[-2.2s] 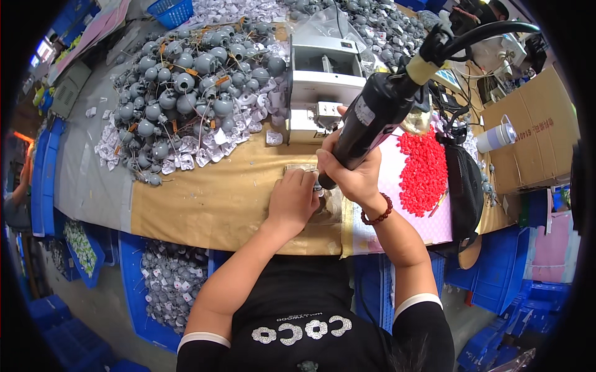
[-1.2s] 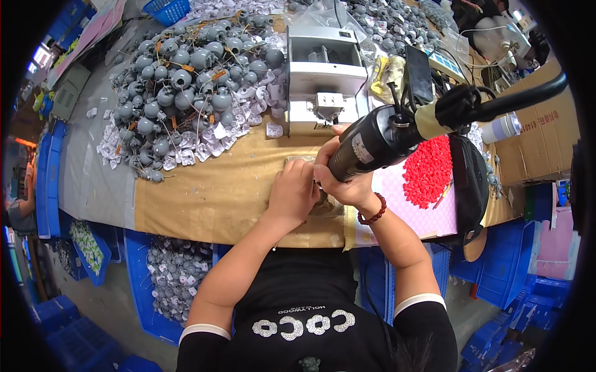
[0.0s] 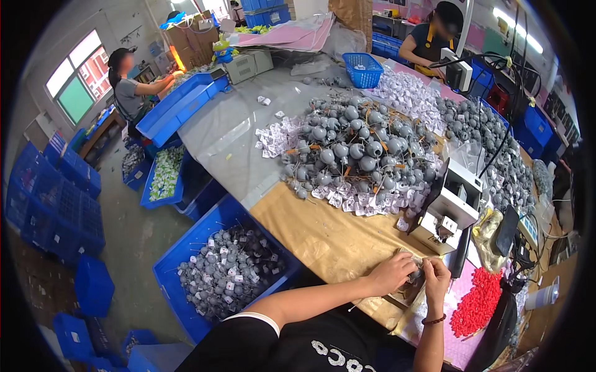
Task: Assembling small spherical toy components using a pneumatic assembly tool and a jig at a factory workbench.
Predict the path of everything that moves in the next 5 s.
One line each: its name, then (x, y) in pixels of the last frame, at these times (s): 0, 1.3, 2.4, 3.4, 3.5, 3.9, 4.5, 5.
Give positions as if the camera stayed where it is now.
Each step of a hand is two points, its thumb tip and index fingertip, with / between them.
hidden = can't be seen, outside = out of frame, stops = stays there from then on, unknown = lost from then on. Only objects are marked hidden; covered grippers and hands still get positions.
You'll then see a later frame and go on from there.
gray spherical toy body with cord: hidden hidden hidden (418, 114) (418, 114) (470, 115) (408, 281) (390, 280)
left hand: (406, 281)/(413, 270) (398, 233)/(402, 224) (404, 282)/(416, 264) (409, 124)/(416, 114) (411, 120)/(417, 107) (470, 137)/(471, 109) (409, 299)/(415, 277) (392, 290)/(394, 272)
right hand: (426, 265)/(424, 263) (478, 291)/(479, 289) (415, 278)/(420, 274) (409, 282)/(410, 278) (410, 282)/(411, 278) (448, 271)/(462, 256) (425, 293)/(424, 288) (408, 289)/(407, 280)

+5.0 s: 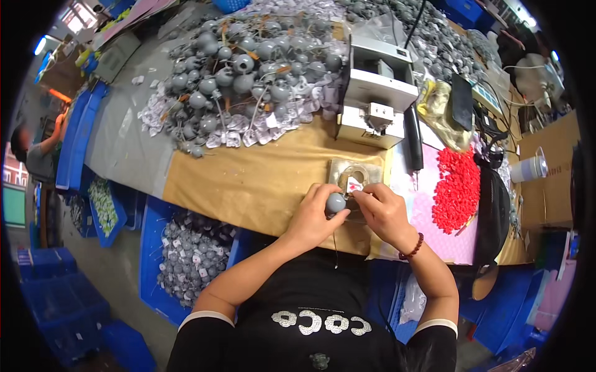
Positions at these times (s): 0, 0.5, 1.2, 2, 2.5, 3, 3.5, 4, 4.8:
black powered screwdriver: (413, 138) (413, 138) (413, 138) (413, 138) (413, 138) (413, 138) (413, 138) (413, 138) (463, 144)
gray spherical toy body with cord: (336, 202) (344, 194) (356, 185) (355, 183) (343, 188) (342, 187) (345, 184) (359, 182) hidden
left hand: (344, 212)/(336, 191) (345, 204)/(342, 182) (354, 199)/(354, 183) (347, 200)/(354, 187) (339, 201)/(352, 189) (340, 202)/(349, 192) (342, 202)/(351, 190) (357, 191)/(359, 177) (356, 192)/(358, 184)
right hand: (362, 204)/(356, 195) (362, 203)/(355, 191) (372, 200)/(365, 190) (397, 198)/(397, 186) (384, 181)/(384, 159) (373, 179)/(370, 168) (353, 185)/(364, 160) (416, 140)/(423, 128) (444, 148)/(461, 119)

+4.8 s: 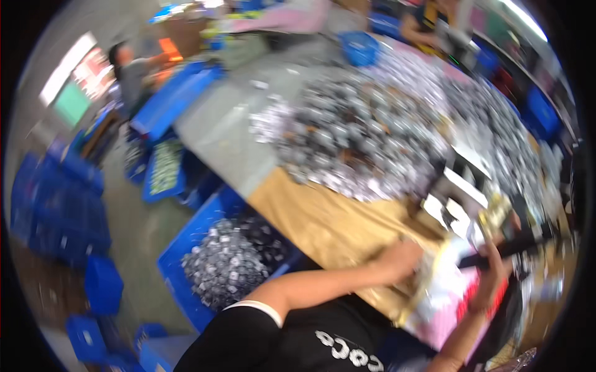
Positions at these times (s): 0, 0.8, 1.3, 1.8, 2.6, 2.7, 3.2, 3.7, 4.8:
black powered screwdriver: (503, 249) (485, 212) (479, 235) (466, 254) (490, 229) (487, 232) (470, 235) stops
gray spherical toy body with cord: hidden (414, 262) (417, 259) (418, 260) (420, 255) (421, 253) (420, 257) (381, 262) hidden
left hand: (410, 266)/(414, 260) (408, 265)/(415, 254) (410, 262)/(415, 256) (411, 263)/(416, 256) (411, 262)/(416, 248) (412, 264)/(417, 249) (414, 266)/(420, 253) (379, 270)/(384, 254) (405, 196)/(415, 186)
right hand: (489, 250)/(508, 231) (455, 213)/(471, 191) (438, 240)/(461, 216) (430, 256)/(454, 232) (480, 228)/(488, 219) (486, 230)/(492, 223) (431, 257)/(431, 252) (442, 240)/(438, 235) (479, 270)/(482, 266)

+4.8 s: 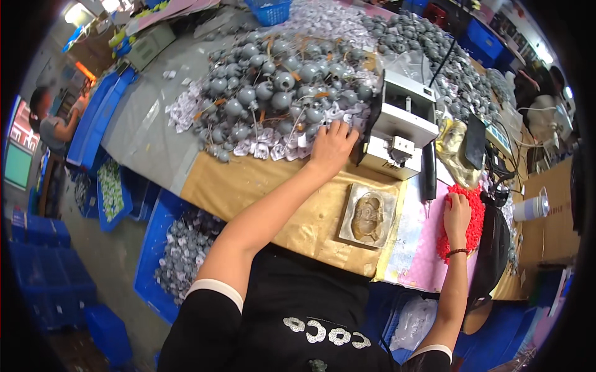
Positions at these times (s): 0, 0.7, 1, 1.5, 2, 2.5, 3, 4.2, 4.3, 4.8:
gray spherical toy body with cord: hidden hidden hidden hidden hidden hidden (337, 44) (351, 223) (347, 232) (351, 235)
small white plastic toy shell: hidden (335, 177) (320, 194) (347, 211) (372, 209) stops
tiny red plastic insert: hidden hidden hidden (444, 197) (375, 208) (372, 210) (370, 212) (370, 212) (370, 212) hidden
left hand: (343, 144)/(351, 130) (334, 191)/(344, 181) (320, 208)/(323, 200) (345, 218)/(347, 209) (365, 219)/(378, 200) (327, 82)/(339, 66) (332, 58)/(329, 37) (368, 233)/(362, 222) (360, 240)/(354, 228) (357, 243)/(358, 227)
right hand: (449, 203)/(451, 197) (450, 204)/(451, 202) (452, 203)/(452, 201) (442, 208)/(444, 204) (375, 220)/(376, 213) (373, 221)/(373, 214) (408, 210)/(407, 206) (387, 228)/(387, 218) (380, 229)/(380, 222) (374, 226)/(370, 214)

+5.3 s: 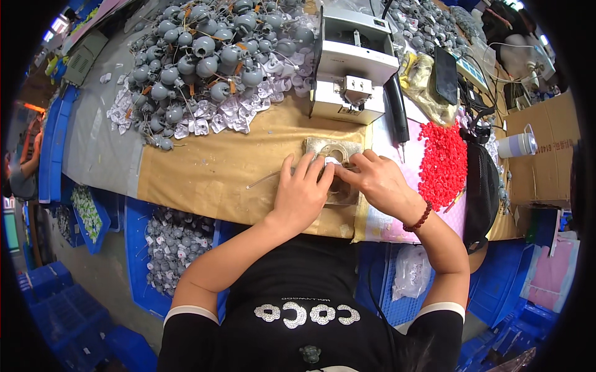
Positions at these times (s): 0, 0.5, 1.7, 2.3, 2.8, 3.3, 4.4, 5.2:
black powered screwdriver: (396, 110) (396, 110) (396, 110) (397, 106) (470, 91) (391, 27) (399, 132) (427, 99)
gray spherical toy body with cord: (322, 177) (329, 174) (330, 164) (338, 162) (336, 161) (336, 162) (327, 170) (335, 160)
left hand: (317, 188)/(329, 165) (322, 184)/(330, 167) (321, 184)/(328, 173) (331, 172)/(334, 158) (331, 174)/(333, 156) (330, 175)/(331, 157) (329, 175)/(329, 158) (330, 172)/(332, 152)
right hand: (355, 183)/(339, 168) (368, 174)/(364, 157) (335, 164)/(346, 155) (399, 103)/(407, 94) (426, 102)/(455, 80) (354, 40)/(370, 33) (334, 154)/(357, 102) (404, 100)/(416, 90)

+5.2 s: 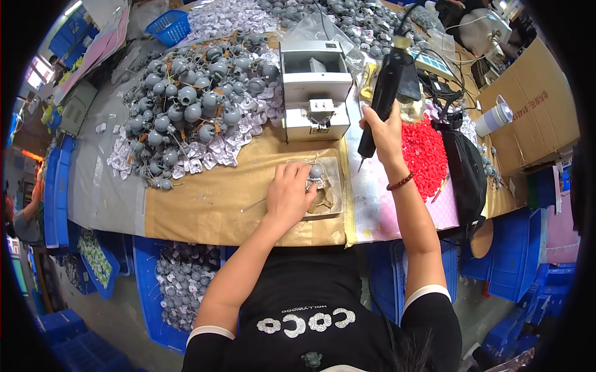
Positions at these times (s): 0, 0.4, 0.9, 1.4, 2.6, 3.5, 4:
black powered screwdriver: (382, 102) (358, 122) stops
gray spherical toy body with cord: (314, 176) (315, 179) (262, 220) hidden hidden hidden hidden
gray spherical toy body with cord: hidden hidden hidden hidden hidden (235, 51) (340, 124)
small white plastic toy shell: hidden hidden hidden (224, 162) (315, 190) (313, 182) hidden
left hand: (312, 188)/(310, 169) (312, 191)/(312, 174) (252, 236)/(255, 220) (233, 181)/(230, 162) (313, 195)/(314, 183) (251, 66)/(252, 54) (320, 151)/(353, 99)
right hand: (363, 110)/(374, 98) (325, 164)/(326, 157) (344, 156)/(342, 151) (394, 143)/(393, 140) (331, 182)/(335, 177) (318, 192)/(316, 183) (351, 164)/(368, 124)

